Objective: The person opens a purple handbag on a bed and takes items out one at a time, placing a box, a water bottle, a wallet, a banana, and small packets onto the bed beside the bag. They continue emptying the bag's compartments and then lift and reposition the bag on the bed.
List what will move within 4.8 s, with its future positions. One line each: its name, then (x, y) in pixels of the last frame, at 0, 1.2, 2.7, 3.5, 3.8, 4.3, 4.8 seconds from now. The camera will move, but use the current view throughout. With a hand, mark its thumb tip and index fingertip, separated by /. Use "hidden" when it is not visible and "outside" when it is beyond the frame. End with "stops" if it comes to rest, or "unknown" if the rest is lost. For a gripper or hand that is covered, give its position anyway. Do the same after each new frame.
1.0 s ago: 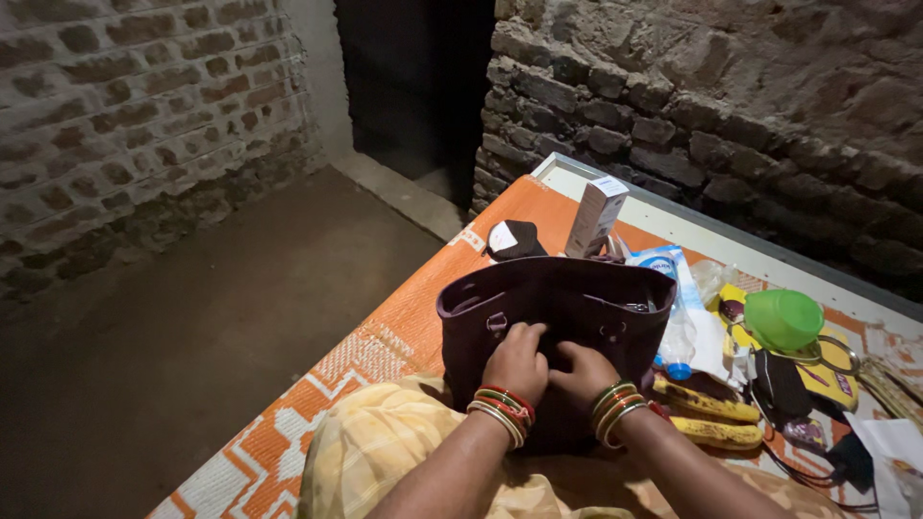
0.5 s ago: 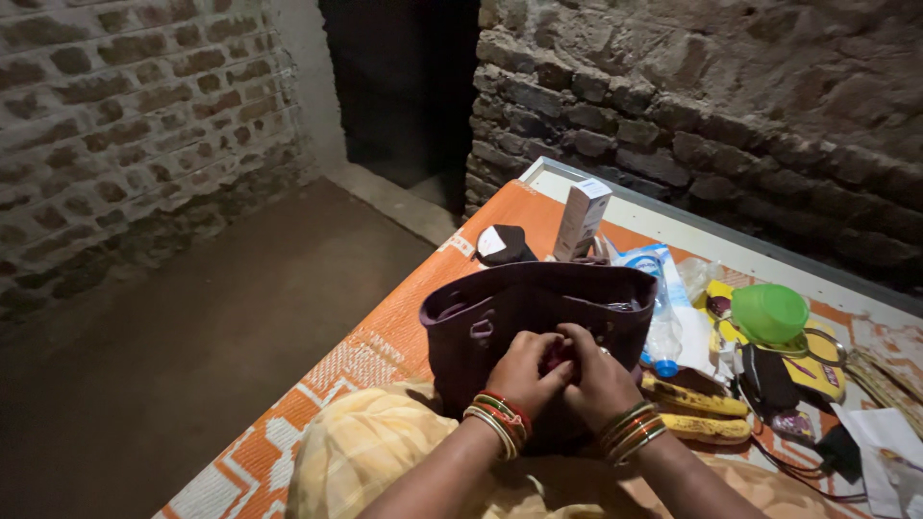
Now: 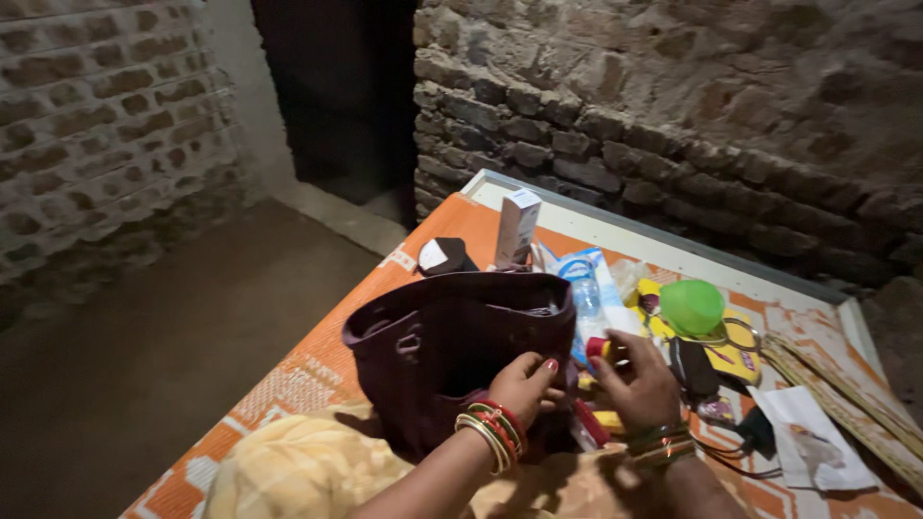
purple handbag: (459, 360) (445, 355) (490, 352) (479, 341) (471, 345) (472, 355) (481, 349)
small yellow container with red cap: (604, 349) (595, 408) (622, 419) stops
left hand: (553, 362)/(557, 370) (491, 352)/(498, 350) (412, 304)/(408, 327) (538, 373)/(524, 361) (518, 371)/(509, 373) (519, 386)/(513, 390) (442, 361)/(437, 369)
right hand: (595, 362)/(611, 334) (590, 388)/(601, 374) (535, 224)/(528, 235) (558, 335)/(578, 309) (556, 323)/(562, 278) (576, 302)/(546, 307) (584, 295)/(565, 305)

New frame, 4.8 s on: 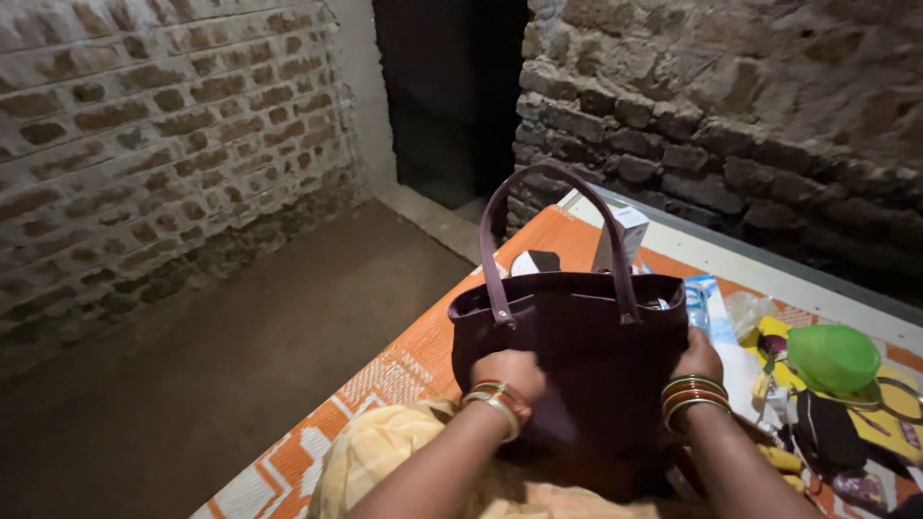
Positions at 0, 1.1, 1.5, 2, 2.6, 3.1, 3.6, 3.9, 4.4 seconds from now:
purple handbag: (571, 363) (586, 377) (590, 358) (554, 345) (557, 363) (565, 359) (567, 385) (561, 391) (572, 401)
left hand: (530, 370)/(524, 377) (537, 337)/(535, 332) (525, 287)/(533, 273) (504, 393)/(514, 358) (524, 349)/(523, 321) (528, 214)/(524, 212) (563, 201)/(525, 136) (582, 335)/(583, 275) (599, 353)/(579, 325)
right hand: (694, 321)/(670, 329) (681, 353)/(705, 307) (691, 337)/(704, 304) (638, 409)/(634, 372) (628, 429)/(622, 408) (650, 361)/(634, 319) (644, 274)/(641, 286) (614, 316)/(645, 271) (619, 327)/(624, 322)

